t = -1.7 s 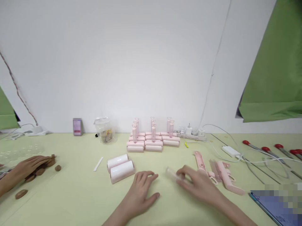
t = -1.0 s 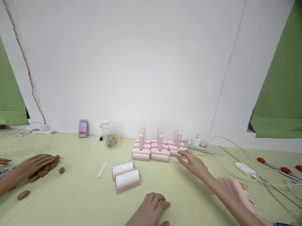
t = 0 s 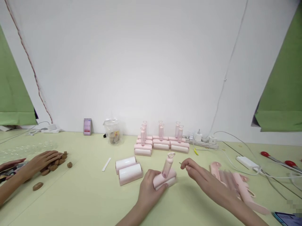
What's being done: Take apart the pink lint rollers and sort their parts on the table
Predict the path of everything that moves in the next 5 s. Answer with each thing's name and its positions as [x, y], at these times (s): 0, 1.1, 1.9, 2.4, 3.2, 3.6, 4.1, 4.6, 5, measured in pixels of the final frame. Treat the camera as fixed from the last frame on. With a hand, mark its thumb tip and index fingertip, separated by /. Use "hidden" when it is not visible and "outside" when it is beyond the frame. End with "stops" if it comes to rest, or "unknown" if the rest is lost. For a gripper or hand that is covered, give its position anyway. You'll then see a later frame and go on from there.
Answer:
clear-handled screwdriver: [182, 164] [197, 182] [177, 205] [181, 203] hidden hidden [173, 174] [179, 181] [193, 150]
pink lint roller frame: [165, 177] [167, 179] [157, 176] [160, 178] [160, 189] [158, 189] [156, 189] [155, 186] [162, 193]
white lint roll: [166, 184] [165, 175] hidden hidden hidden hidden [150, 192] [149, 189] [155, 196]
pink hanging loop cap: [171, 156] [186, 176] hidden hidden [172, 178] [184, 179] [184, 180] [186, 189] [194, 156]
clear pink handle tube: [167, 168] [176, 177] [169, 195] [172, 196] [166, 183] hidden hidden hidden hidden
left hand: [163, 184]/[161, 176] [165, 188]/[165, 178] [158, 184]/[167, 174] [163, 187]/[174, 176] [178, 198]/[170, 175] [183, 182]/[183, 187] unknown
right hand: [187, 165]/[184, 168] [200, 183]/[192, 169] [177, 208]/[170, 218] [181, 203]/[175, 213] [179, 178]/[172, 177] [171, 178]/[181, 182] [174, 173]/[189, 188] [181, 178]/[191, 197] [197, 152]/[199, 164]

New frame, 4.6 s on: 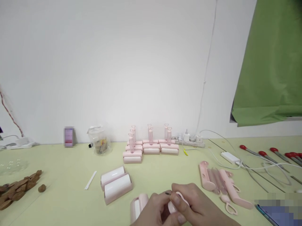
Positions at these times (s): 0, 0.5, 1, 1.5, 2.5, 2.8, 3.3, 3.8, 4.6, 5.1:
clear-handled screwdriver: [169, 194] [182, 154] [173, 171] [162, 191] [191, 172] [162, 195] [166, 200] [179, 197] [188, 193] [172, 198]
pink lint roller frame: [143, 204] [151, 211] [159, 219] [165, 220] [147, 198] [148, 205] [157, 214] outside outside outside
white lint roll: [136, 209] [144, 215] [152, 221] outside [137, 203] [140, 203] [149, 210] [169, 223] [174, 211] [154, 200]
pink hanging loop cap: [176, 202] [184, 161] [184, 168] [184, 175] stops
clear pink handle tube: hidden hidden [159, 203] [162, 197] [164, 188] [158, 200] [165, 208] [180, 223] outside outside
left hand: [187, 221]/[185, 211] [181, 214]/[176, 202] outside/[168, 190] outside/[150, 183] [144, 185]/[137, 183] [149, 192]/[142, 184] [158, 205]/[150, 191] [177, 209]/[166, 206] [182, 201]/[171, 196] [159, 193]/[155, 185]
right hand: [170, 192]/[182, 212] [186, 156]/[189, 168] [206, 179]/[213, 177] [159, 210]/[163, 199] [184, 164]/[182, 167] [170, 202]/[160, 195] [174, 205]/[160, 188] [192, 211]/[177, 192] [194, 198]/[186, 190] [175, 198]/[167, 198]

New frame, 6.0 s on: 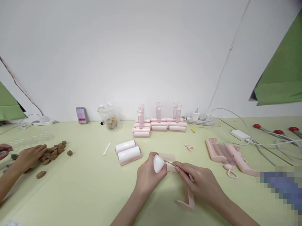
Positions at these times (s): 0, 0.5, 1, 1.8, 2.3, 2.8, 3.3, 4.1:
clear-handled screwdriver: [176, 166] [176, 164] [184, 133] [165, 139] [174, 130] [169, 153] [169, 155] [216, 145]
white lint roll: [158, 166] [159, 166] [155, 147] [157, 146] [155, 145] [153, 150] [153, 150] [144, 169]
translucent pink roller cover: [168, 163] [168, 163] [168, 163] [168, 163] [168, 163] [168, 163] [168, 163] [149, 177]
left hand: [163, 165]/[159, 157] [163, 167]/[162, 159] [160, 150]/[157, 141] [165, 151]/[162, 137] [163, 149]/[160, 137] [157, 145]/[154, 139] [158, 145]/[154, 138] [152, 173]/[152, 159]
right hand: [179, 168]/[173, 166] [181, 169]/[175, 166] [185, 128]/[183, 128] [164, 140]/[166, 142] [182, 121]/[176, 124] [168, 146]/[168, 153] [167, 147]/[169, 153] [216, 133]/[205, 141]

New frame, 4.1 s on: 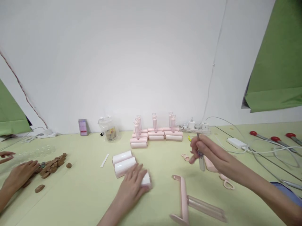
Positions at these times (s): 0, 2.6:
pink lint roller frame: [173, 134] [168, 140]
white lint roll: [141, 180] [130, 173]
white lint roll: [174, 137] [166, 146]
translucent pink roller cover: [143, 187] [131, 180]
left hand: [147, 184]/[147, 169] [163, 177]/[152, 159]
right hand: [199, 142]/[192, 149] [167, 138]/[171, 141]

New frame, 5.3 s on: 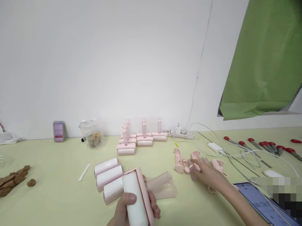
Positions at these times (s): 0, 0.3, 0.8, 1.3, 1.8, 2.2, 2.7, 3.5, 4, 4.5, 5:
clear-handled screwdriver: hidden [203, 161] [156, 181] [152, 181] [165, 194] [172, 178] [170, 172] [177, 155] [199, 154] [186, 181] [185, 192]
pink lint roller frame: [145, 196] [146, 195] [151, 201] [153, 199] [168, 213] [162, 206] [171, 204] [192, 192] [208, 189] [203, 205] [195, 183]
white lint roll: [134, 200] [138, 199] [142, 205] [144, 203] [157, 211] [151, 210] [156, 204] [147, 176] [169, 172] [157, 185] [158, 187]
left hand: [136, 197]/[148, 184] [142, 194]/[149, 183] [151, 210]/[155, 191] [159, 216]/[161, 191] outside/[178, 216] [163, 211]/[174, 207] [167, 198]/[164, 188] [157, 172]/[148, 168] [175, 181]/[170, 162] [158, 193]/[158, 176] [158, 195]/[158, 178]
right hand: [192, 164]/[192, 163] [200, 164]/[200, 164] [166, 186]/[157, 183] [167, 190]/[149, 176] [182, 207]/[164, 188] [166, 184]/[160, 172] [164, 180]/[166, 180] [181, 158]/[177, 165] [201, 160]/[199, 167] [186, 181]/[181, 180] [182, 190]/[177, 190]

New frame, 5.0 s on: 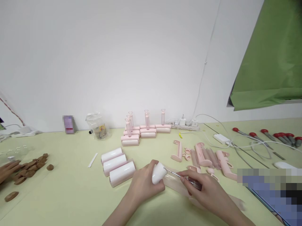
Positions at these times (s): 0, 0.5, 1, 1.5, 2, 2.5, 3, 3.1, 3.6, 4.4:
clear-handled screwdriver: [184, 179] [185, 180] [186, 181] [186, 181] [186, 182] [197, 163] [212, 145] [214, 146] [198, 162] [196, 157]
white lint roll: [159, 174] [159, 176] [159, 176] [160, 176] [160, 177] [158, 166] [180, 156] [182, 157] [192, 171] [170, 163]
left hand: [158, 181]/[159, 166] [157, 185]/[160, 168] [158, 185]/[161, 168] [160, 186]/[161, 167] [159, 187]/[162, 169] [162, 174]/[160, 158] [184, 164]/[184, 149] [186, 166]/[185, 150] [201, 186]/[194, 162] [175, 163]/[167, 150]
right hand: [182, 177]/[177, 177] [184, 180]/[179, 181] [184, 180]/[182, 184] [186, 178]/[181, 181] [186, 180]/[183, 185] [197, 158]/[193, 155] [217, 140]/[219, 140] [217, 141]/[219, 141] [194, 164]/[198, 176] [198, 151]/[197, 154]

